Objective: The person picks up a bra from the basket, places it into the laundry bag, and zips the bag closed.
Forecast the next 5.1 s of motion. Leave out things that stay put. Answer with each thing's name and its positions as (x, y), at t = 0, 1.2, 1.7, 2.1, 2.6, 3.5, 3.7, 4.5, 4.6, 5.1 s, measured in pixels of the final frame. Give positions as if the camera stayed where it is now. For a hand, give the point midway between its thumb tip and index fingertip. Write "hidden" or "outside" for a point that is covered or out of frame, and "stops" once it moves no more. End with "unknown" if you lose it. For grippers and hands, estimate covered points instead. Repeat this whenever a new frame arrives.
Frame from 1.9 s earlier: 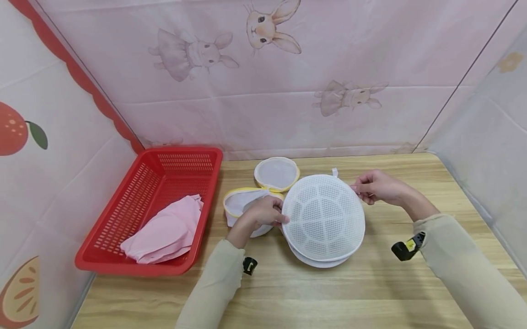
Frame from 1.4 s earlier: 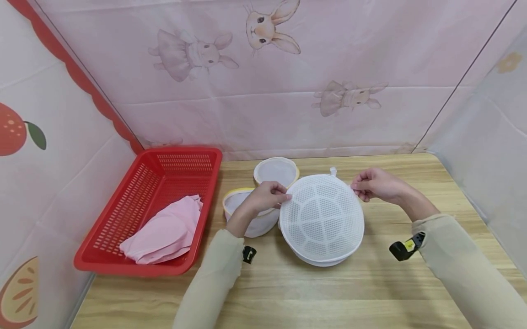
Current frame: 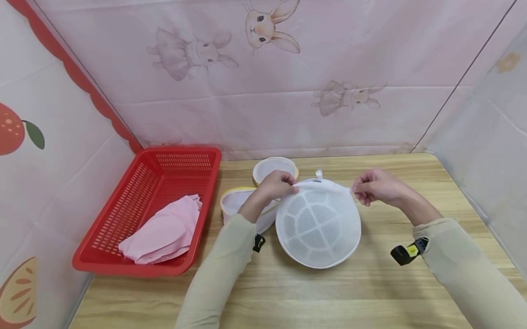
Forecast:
large white round mesh laundry bag: (318, 223) (327, 220) (320, 214) (332, 215) (327, 214) (326, 221) (323, 218) (328, 219) (329, 219) (322, 217)
left hand: (294, 189) (307, 189) (288, 183) (290, 189) (295, 183) (295, 187) (290, 186) (304, 182) (304, 183) (294, 182)
right hand: (349, 192) (344, 183) (363, 190) (367, 182) (356, 181) (351, 183) (356, 185) (351, 180) (351, 179) (359, 187)

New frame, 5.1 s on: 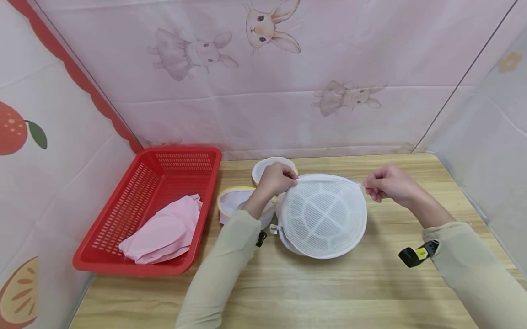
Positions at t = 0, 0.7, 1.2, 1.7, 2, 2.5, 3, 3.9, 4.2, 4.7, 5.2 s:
large white round mesh laundry bag: (323, 217) (332, 213) (330, 214) (326, 214) (329, 213) (329, 212) (325, 211) (330, 208) (331, 208) (332, 211) (326, 211)
left hand: (294, 182) (298, 185) (300, 182) (293, 183) (295, 182) (306, 175) (299, 173) (295, 175) (300, 171) (300, 176) (291, 176)
right hand: (360, 187) (359, 177) (353, 177) (362, 186) (364, 186) (357, 178) (364, 186) (362, 175) (360, 172) (359, 172) (364, 181)

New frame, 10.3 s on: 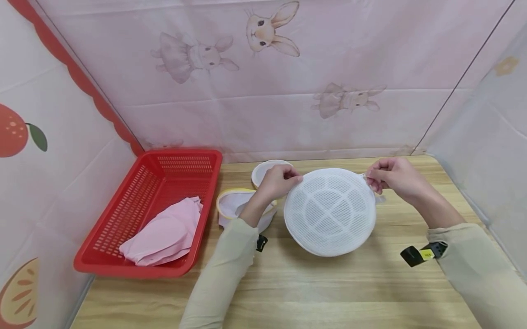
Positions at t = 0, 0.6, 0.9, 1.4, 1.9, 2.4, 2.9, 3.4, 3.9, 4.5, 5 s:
large white round mesh laundry bag: (330, 212) (334, 211) (332, 208) (338, 209) (342, 208) (341, 208) (340, 205) (347, 197) stops
left hand: (297, 178) (302, 176) (298, 175) (304, 176) (310, 176) (307, 173) (303, 177) (304, 193) (309, 190) (311, 187) (294, 185)
right hand: (363, 176) (363, 173) (368, 177) (371, 174) (367, 167) (376, 175) (377, 176) (386, 175) (385, 185) (384, 186) (388, 181)

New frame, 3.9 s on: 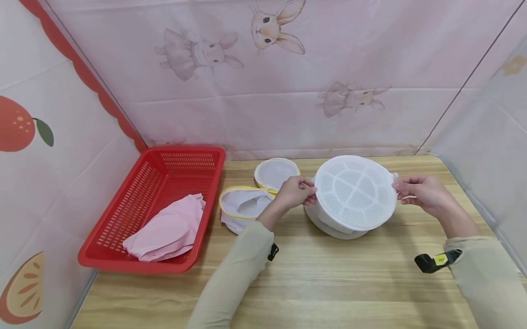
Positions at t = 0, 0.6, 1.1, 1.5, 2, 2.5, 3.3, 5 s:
left hand: (312, 190) (314, 186) (297, 184) (275, 188) (261, 195) (251, 188) (216, 175) (168, 190)
right hand: (389, 186) (388, 186) (393, 181) (380, 179) (357, 181) (344, 185) (304, 203) (276, 207)

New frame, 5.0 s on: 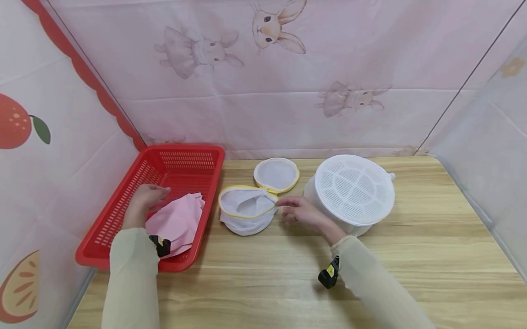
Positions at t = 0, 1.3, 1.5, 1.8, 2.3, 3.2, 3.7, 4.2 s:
small yellow-trimmed mesh laundry bag: (249, 208) (257, 216) (257, 216) (257, 217) (258, 216) (259, 217) (258, 218) (261, 224)
pink undergarment: (174, 225) (174, 225) (174, 225) (174, 225) (174, 224) (174, 223) (175, 210) (176, 190)
left hand: (167, 190) (152, 197) (146, 201) unknown
right hand: (276, 206) (282, 217) (284, 217) (283, 220) (283, 220) (285, 215) (288, 211) (290, 211)

